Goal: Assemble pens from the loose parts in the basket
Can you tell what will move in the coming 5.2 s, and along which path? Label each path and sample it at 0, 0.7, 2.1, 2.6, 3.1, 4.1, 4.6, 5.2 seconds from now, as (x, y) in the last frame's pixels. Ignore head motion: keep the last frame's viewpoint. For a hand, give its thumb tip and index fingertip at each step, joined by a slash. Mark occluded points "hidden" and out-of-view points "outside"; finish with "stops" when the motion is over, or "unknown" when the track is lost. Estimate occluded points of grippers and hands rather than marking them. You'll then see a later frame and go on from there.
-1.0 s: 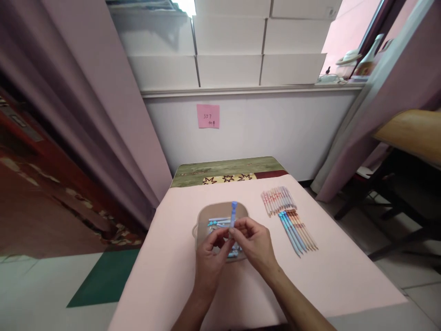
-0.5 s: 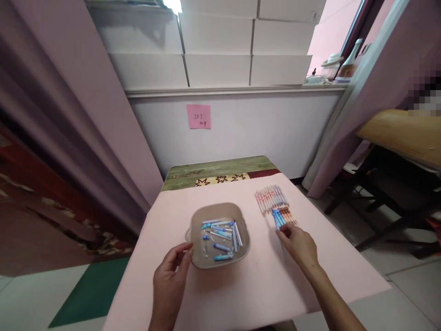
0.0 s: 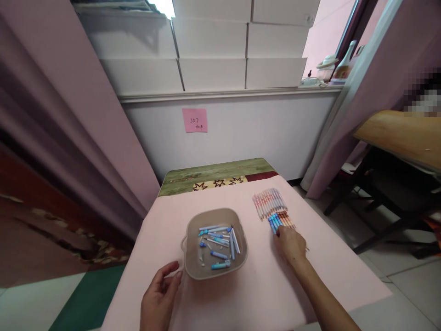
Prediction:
beige plastic basket: (215, 243) (216, 243) (215, 221) stops
light blue pen barrel: hidden hidden hidden hidden hidden hidden (221, 202) (190, 217)
turquoise pen cap: hidden hidden hidden (207, 207) (179, 219) (203, 211) hidden hidden
left hand: (183, 271)/(177, 264) (185, 263)/(188, 257) (193, 224)/(188, 218) (199, 211)/(201, 210) (180, 217)/(182, 216) (204, 207)/(203, 205) (211, 220)/(212, 216) (191, 211)/(191, 216)
right hand: (279, 235)/(279, 237) (266, 235)/(268, 242) (222, 225)/(221, 224) (210, 213)/(211, 212) (222, 211)/(222, 214) (218, 217)/(214, 217) (219, 205)/(219, 208) (224, 213)/(222, 216)

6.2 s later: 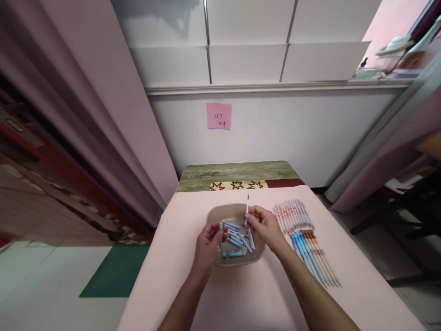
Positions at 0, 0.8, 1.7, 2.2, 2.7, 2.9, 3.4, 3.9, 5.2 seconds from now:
light blue pen barrel: (220, 229) (228, 234) (226, 238) (207, 227) (197, 231) (200, 231) (209, 231) (206, 233) (199, 237)
white pen refill: (247, 208) (243, 215) (247, 230) hidden hidden hidden hidden hidden hidden
thin white pen refill: hidden hidden hidden hidden hidden hidden (232, 222) (244, 211) hidden
left hand: (226, 230)/(224, 228) (233, 236)/(234, 232) (232, 240)/(236, 234) (213, 229)/(210, 226) (201, 227)/(200, 227) (207, 229)/(204, 229) (217, 232)/(218, 230) (212, 231)/(215, 229) (212, 233)/(211, 232)
right hand: (246, 217)/(246, 220) (240, 220)/(240, 223) (253, 230)/(247, 231) (249, 220)/(248, 221) (238, 232)/(237, 233) (239, 232)/(237, 230) (239, 228)/(239, 228) (245, 218)/(245, 220) (237, 225)/(234, 226)

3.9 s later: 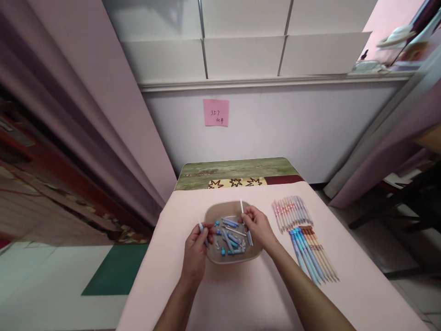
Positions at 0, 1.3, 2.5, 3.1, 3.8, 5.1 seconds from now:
right hand: (243, 216)/(243, 217) (236, 223)/(233, 224) (241, 226)/(244, 229) (230, 240)/(235, 233) (242, 237)/(239, 237) (235, 235)/(232, 234)

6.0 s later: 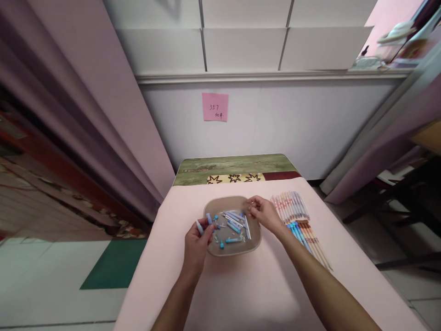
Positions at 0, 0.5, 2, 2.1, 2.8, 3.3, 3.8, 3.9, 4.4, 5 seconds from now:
light blue pen barrel: (200, 228) (200, 230) (204, 228) (204, 227) (206, 226) (210, 228) (214, 228) (215, 229) stops
blue upper pen barrel: (209, 219) (209, 220) (213, 219) (212, 219) (216, 219) hidden hidden hidden (231, 226) (230, 227)
left hand: (216, 225)/(213, 221) (216, 226)/(212, 223) (219, 224)/(216, 222) (218, 224)/(216, 222) (221, 225)/(219, 222) (225, 228)/(223, 224) (228, 228)/(227, 225) (229, 228)/(228, 225) (232, 229)/(230, 226) (233, 229)/(231, 227)
right hand: (250, 209)/(245, 207) (235, 230)/(233, 233) (237, 218)/(238, 215) (240, 215)/(240, 215) (233, 230)/(233, 229) (235, 213)/(232, 214) (235, 212)/(229, 215) (233, 214)/(227, 219) (231, 213)/(235, 213) (229, 220)/(228, 212)

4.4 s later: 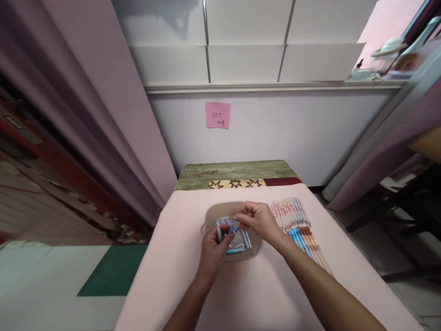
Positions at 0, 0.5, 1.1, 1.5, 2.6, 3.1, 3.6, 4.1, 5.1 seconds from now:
light blue pen barrel: (219, 234) (220, 234) (221, 228) (223, 227) (241, 226) (239, 229) (237, 231) (236, 235) (231, 248)
blue upper pen barrel: (233, 231) (232, 231) hidden hidden (222, 227) (218, 222) (218, 221) (214, 225) (214, 228)
left hand: (234, 234)/(232, 231) (234, 234)/(233, 232) (232, 229)/(232, 226) (232, 227)/(235, 226) (226, 227)/(225, 224) (227, 223)/(229, 223) (229, 225)/(226, 224) (224, 228)/(223, 226) (224, 236)/(221, 231)
right hand: (233, 217)/(237, 218) (231, 224)/(230, 217) (227, 233)/(227, 232) (226, 229)/(225, 228) (246, 227)/(242, 223) (239, 231)/(241, 230) (237, 232)/(236, 226) (236, 237)/(237, 234) (228, 252)/(229, 250)

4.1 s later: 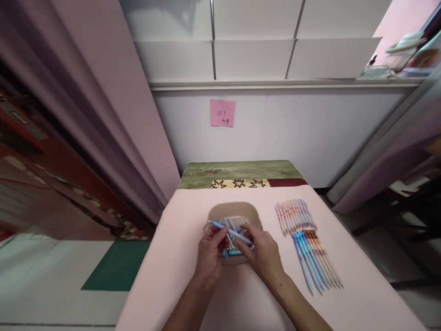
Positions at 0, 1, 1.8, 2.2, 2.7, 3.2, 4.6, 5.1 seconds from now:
light blue pen barrel: (239, 236) (235, 250) (272, 233) (267, 236) (270, 238) (255, 243) (265, 262) (301, 260)
blue upper pen barrel: (217, 225) (217, 229) (264, 215) (256, 218) (259, 221) (242, 229) (254, 246) (296, 242)
left hand: (228, 229)/(226, 227) (227, 237)/(225, 232) (244, 231)/(243, 229) unknown
right hand: (240, 238)/(241, 236) (231, 254)/(233, 252) (272, 232)/(268, 230) (266, 236)/(264, 237) (268, 238)/(265, 237) (258, 246)/(254, 241) (265, 263)/(262, 261) (304, 271)/(303, 271)

